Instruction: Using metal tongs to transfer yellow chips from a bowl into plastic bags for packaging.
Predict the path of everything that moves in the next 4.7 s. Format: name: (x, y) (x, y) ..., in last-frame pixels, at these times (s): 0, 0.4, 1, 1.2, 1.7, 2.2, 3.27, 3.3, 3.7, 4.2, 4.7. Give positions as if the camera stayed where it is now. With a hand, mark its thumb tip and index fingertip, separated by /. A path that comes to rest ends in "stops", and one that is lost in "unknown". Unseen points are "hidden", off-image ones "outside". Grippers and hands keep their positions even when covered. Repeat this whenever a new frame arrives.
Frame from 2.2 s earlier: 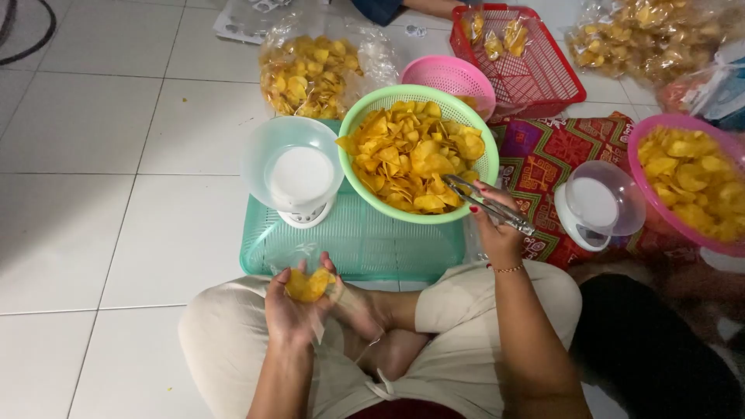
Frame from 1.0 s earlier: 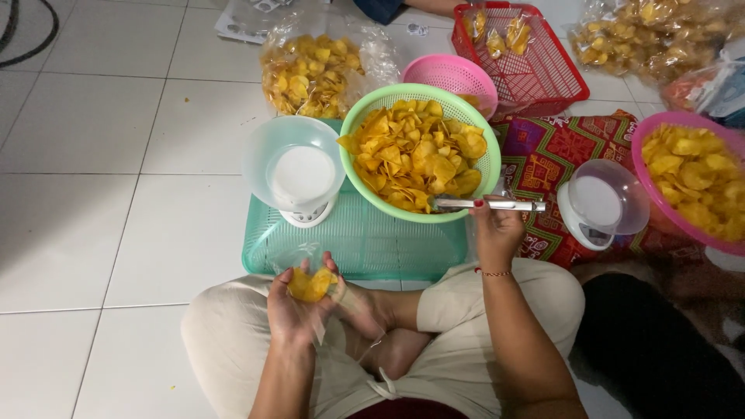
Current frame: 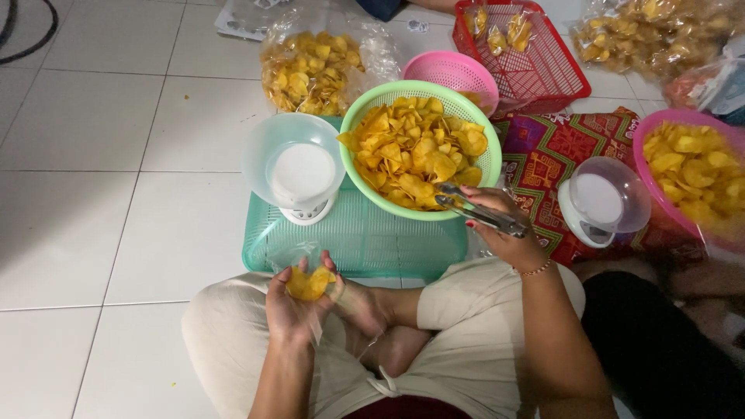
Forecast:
metal tongs: (482, 211) (470, 216) (463, 216) (463, 211) (479, 215) (502, 317) (391, 318) (390, 317) (389, 316) (384, 305) (413, 344)
small clear plastic bag of chips: (307, 283) (306, 284) (303, 286) (304, 286) (302, 282) (298, 252) (334, 267) (333, 267) (326, 267) (330, 258) (301, 252)
yellow chip: hidden hidden hidden hidden hidden (373, 302) (329, 253) (327, 252) hidden hidden hidden
left hand: (290, 269)/(300, 262) (289, 270)/(298, 261) (285, 272)/(295, 262) (285, 272)/(296, 263) (279, 263)/(292, 257) (260, 239)/(275, 227) (296, 250)/(309, 230) (296, 251)/(310, 230) (271, 240)/(306, 219) (290, 241)/(330, 221) (268, 247)/(286, 223)
right hand: (465, 223)/(469, 200) (458, 229)/(455, 208) (450, 223)/(447, 206) (451, 221)/(450, 203) (462, 218)/(466, 206) (480, 338)/(481, 310) (373, 325)/(374, 312) (372, 323)/(373, 311) (373, 328)/(374, 312) (376, 308)/(372, 296) (392, 362)/(417, 337)

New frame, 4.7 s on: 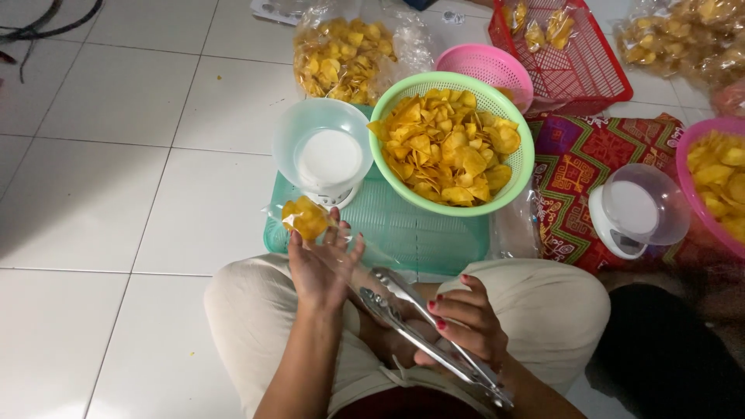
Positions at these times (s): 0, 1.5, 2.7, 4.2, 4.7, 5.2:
metal tongs: (436, 338) (431, 318) (489, 173) (520, 243) (491, 312) (477, 188)
small clear plastic bag of chips: (326, 237) (354, 270) (339, 280) (337, 273) (345, 281) (338, 286)
yellow chip: hidden hidden (431, 139) (396, 237) hidden hidden
left hand: (295, 230)/(314, 208) (321, 236)/(340, 227) (308, 244)/(330, 240) (298, 247)/(324, 237) (308, 247)/(335, 235) (304, 247)/(330, 244)
right hand: (413, 354)/(441, 331) (407, 331)/(428, 308) (471, 172)/(484, 162) (518, 254)/(512, 228) (464, 336)/(468, 293) (457, 188)/(474, 174)

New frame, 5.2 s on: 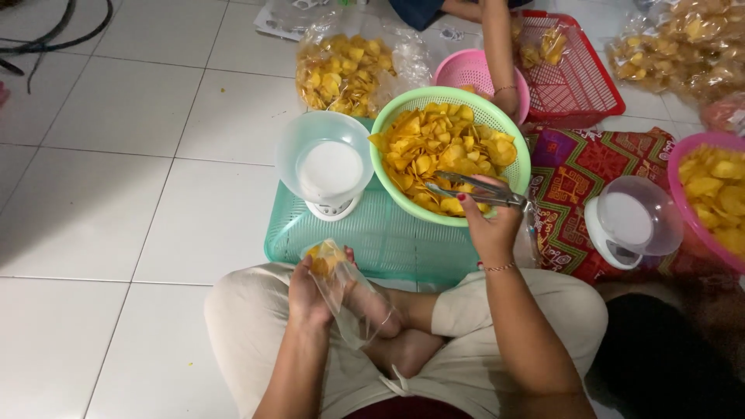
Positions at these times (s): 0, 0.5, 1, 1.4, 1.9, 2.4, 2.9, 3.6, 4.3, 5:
metal tongs: (477, 192) (473, 172) (506, 158) (474, 152) (500, 162) (485, 161) (516, 164) (509, 172) (511, 179) (548, 196)
right hand: (458, 192)/(474, 178) (456, 169)/(467, 164) (491, 156)/(506, 145) (455, 156)/(469, 137) (483, 159)/(490, 150) (471, 161)/(493, 144) (502, 160)/(512, 153) (496, 171)/(505, 163) (496, 180)/(509, 169) (545, 194)/(547, 185)

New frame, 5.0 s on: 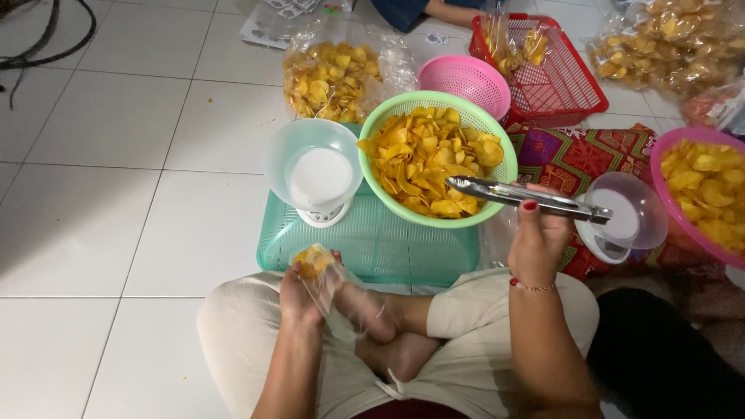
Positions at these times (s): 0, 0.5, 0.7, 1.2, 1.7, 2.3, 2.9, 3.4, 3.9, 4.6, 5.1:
metal tongs: (529, 200) (510, 258) (496, 278) (460, 326) (542, 240) (496, 159) (487, 156) (540, 249) (416, 346) (452, 178) (468, 178)
small clear plastic bag of chips: (329, 286) (341, 267) (340, 265) (347, 272) (340, 283) (338, 288) (337, 290) (339, 279) (343, 277) (338, 288) (337, 287)
yellow chip: hidden hidden hidden hidden hidden hidden hidden (413, 219) (337, 271) hidden hidden
left hand: (298, 259)/(321, 252) (302, 244)/(327, 233) (304, 241)/(327, 226) (309, 244)/(329, 226) (305, 254)/(331, 242) (307, 256)/(330, 245) (306, 257)/(330, 247) (304, 253)/(327, 239) (312, 248)/(331, 235) (305, 258)/(329, 250) (305, 257)/(329, 248)
right hand: (526, 198)/(528, 189) (520, 269)/(512, 244) (478, 292)/(486, 264) (424, 345)/(444, 306) (511, 249)/(545, 217) (484, 163)/(495, 152) (476, 153)/(486, 148) (519, 255)/(538, 234) (397, 352)/(404, 340) (433, 181)/(443, 162) (452, 177)/(462, 168)

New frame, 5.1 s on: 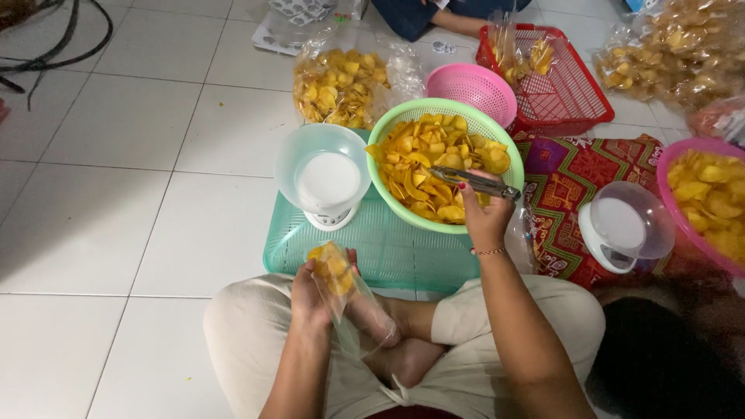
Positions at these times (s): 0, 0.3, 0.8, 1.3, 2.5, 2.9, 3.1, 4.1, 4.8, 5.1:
metal tongs: (475, 183) (503, 175) (499, 129) (485, 126) (521, 166) (506, 168) (503, 171) (513, 197) (535, 265) (531, 294)
small clear plastic bag of chips: (343, 289) (342, 288) (344, 291) (343, 292) (343, 289) (342, 292) (341, 290) (345, 291) (345, 289) (342, 274)
yellow chip: hidden hidden hidden hidden hidden hidden hidden hidden (429, 230) (410, 258)
left hand: (312, 258)/(336, 251) (314, 258)/(337, 251) (314, 257)/(338, 250) (315, 259)/(339, 251) (315, 259)/(339, 249) (317, 265)/(339, 250) (317, 264)/(336, 250) (322, 267)/(341, 250) (314, 266)/(334, 252) (307, 249)/(320, 234)
right hand: (459, 182)/(470, 173) (487, 175)/(513, 161) (483, 131)/(502, 123) (479, 132)/(482, 126) (517, 163)/(527, 165) (502, 165)/(511, 166) (498, 169)/(507, 167) (500, 199)/(512, 192) (512, 268)/(534, 252) (510, 305)/(529, 280)

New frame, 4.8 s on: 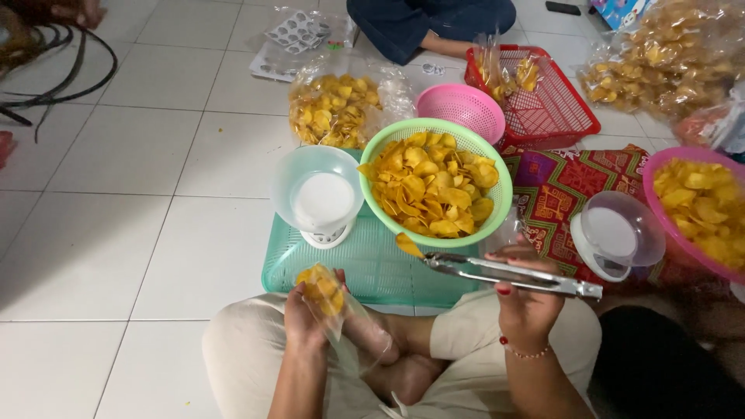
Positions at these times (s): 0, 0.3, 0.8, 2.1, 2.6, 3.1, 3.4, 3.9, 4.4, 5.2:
metal tongs: (512, 276) (507, 306) (488, 338) (462, 187) (472, 175) (510, 266) (432, 349) (447, 346) (537, 282) (536, 277)
small clear plastic bag of chips: (336, 307) (333, 292) (333, 269) (341, 310) (340, 310) (338, 301) (343, 290) (333, 291) (333, 316) (342, 320)
yellow chip: (409, 246) (390, 274) (377, 305) hidden hidden hidden hidden hidden hidden hidden
yellow chip: hidden hidden hidden hidden hidden (393, 265) (350, 307) hidden hidden hidden
left hand: (305, 285)/(324, 270) (296, 269)/(310, 253) (288, 246)/(303, 225) (303, 278)/(324, 270) (304, 280)/(325, 271) (298, 275)/(319, 265) (309, 264)/(328, 244) (299, 267)/(319, 249) (307, 287)/(330, 272) (316, 290)/(340, 278)
right hand: (490, 280)/(511, 263) (487, 317)/(505, 292) (455, 346)/(478, 323) (447, 185)/(472, 180) (465, 173)/(479, 170) (503, 277)/(510, 251) (412, 366)/(426, 342) (425, 374)/(440, 341) (513, 294)/(551, 266) (508, 289)/(549, 260)

